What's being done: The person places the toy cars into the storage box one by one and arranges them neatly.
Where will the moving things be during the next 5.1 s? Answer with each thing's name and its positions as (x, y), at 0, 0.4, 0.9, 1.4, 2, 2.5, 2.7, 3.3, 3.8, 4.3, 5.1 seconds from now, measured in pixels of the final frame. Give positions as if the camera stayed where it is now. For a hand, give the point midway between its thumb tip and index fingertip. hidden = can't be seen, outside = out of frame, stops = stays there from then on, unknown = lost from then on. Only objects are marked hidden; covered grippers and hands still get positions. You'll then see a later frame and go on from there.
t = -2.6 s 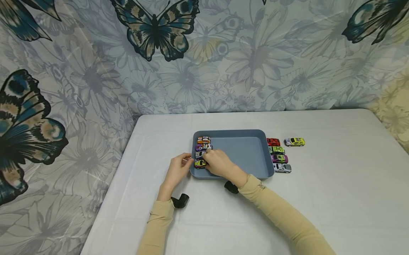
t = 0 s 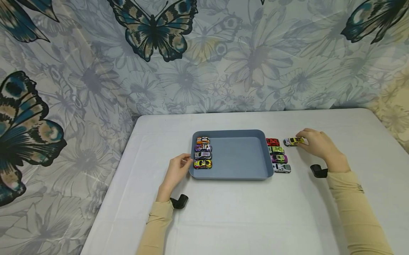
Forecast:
yellow and white toy car: (294, 142) (294, 142) (294, 142) (296, 141) (290, 136) (264, 145) (254, 149) (233, 160) (217, 168) (205, 172) (203, 173)
right hand: (303, 141) (304, 141) (303, 141) (306, 141) (301, 138) (274, 146) (264, 151) (241, 162) (225, 170) (214, 173) (209, 174)

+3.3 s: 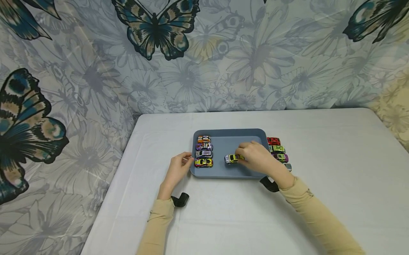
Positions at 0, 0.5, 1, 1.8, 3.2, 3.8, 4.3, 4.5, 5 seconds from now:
yellow and white toy car: (235, 159) (219, 167) (206, 170) stops
right hand: (242, 161) (227, 169) (215, 172) (211, 173) (283, 160) (290, 168) (290, 168) (289, 168) (293, 167)

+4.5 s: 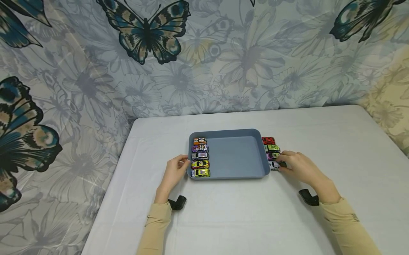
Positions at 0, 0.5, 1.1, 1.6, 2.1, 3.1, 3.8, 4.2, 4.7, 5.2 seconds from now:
white and grey toy car: (278, 166) (279, 164) (277, 157) (266, 153) (256, 148) (236, 142) (226, 141) (221, 141) stops
right hand: (284, 166) (287, 166) (286, 160) (275, 155) (264, 149) (243, 144) (232, 142) (228, 141) stops

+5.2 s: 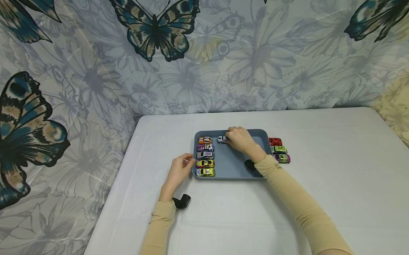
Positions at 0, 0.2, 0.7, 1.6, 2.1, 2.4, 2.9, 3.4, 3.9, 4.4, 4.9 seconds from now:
purple and green toy car: (282, 158) (282, 158) (282, 158) (282, 158) (282, 158) (284, 158) (284, 158) (285, 154) (283, 145) (259, 142) (241, 144)
right hand: (233, 140) (234, 140) (238, 140) (278, 147) (287, 156) (289, 159) (289, 159) (295, 155) (292, 146) (268, 144) (249, 146)

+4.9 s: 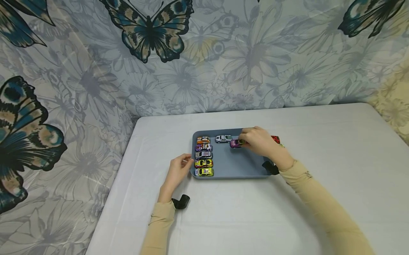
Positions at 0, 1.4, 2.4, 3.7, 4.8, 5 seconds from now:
purple and green toy car: (238, 143) (224, 146) stops
right hand: (246, 144) (231, 147) (232, 144) (281, 147) (284, 148) (286, 146)

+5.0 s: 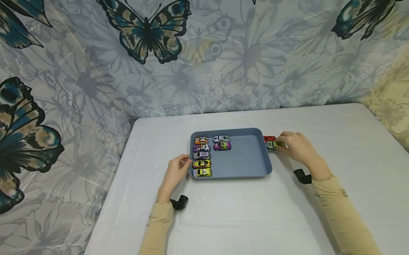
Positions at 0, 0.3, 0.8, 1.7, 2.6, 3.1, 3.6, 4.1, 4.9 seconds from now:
lime green toy car: (275, 145) (277, 141) (262, 138) (230, 150) (224, 153) stops
right hand: (283, 145) (283, 142) (270, 139) (237, 151) (230, 155) (229, 155) (229, 155) (229, 156) (255, 134)

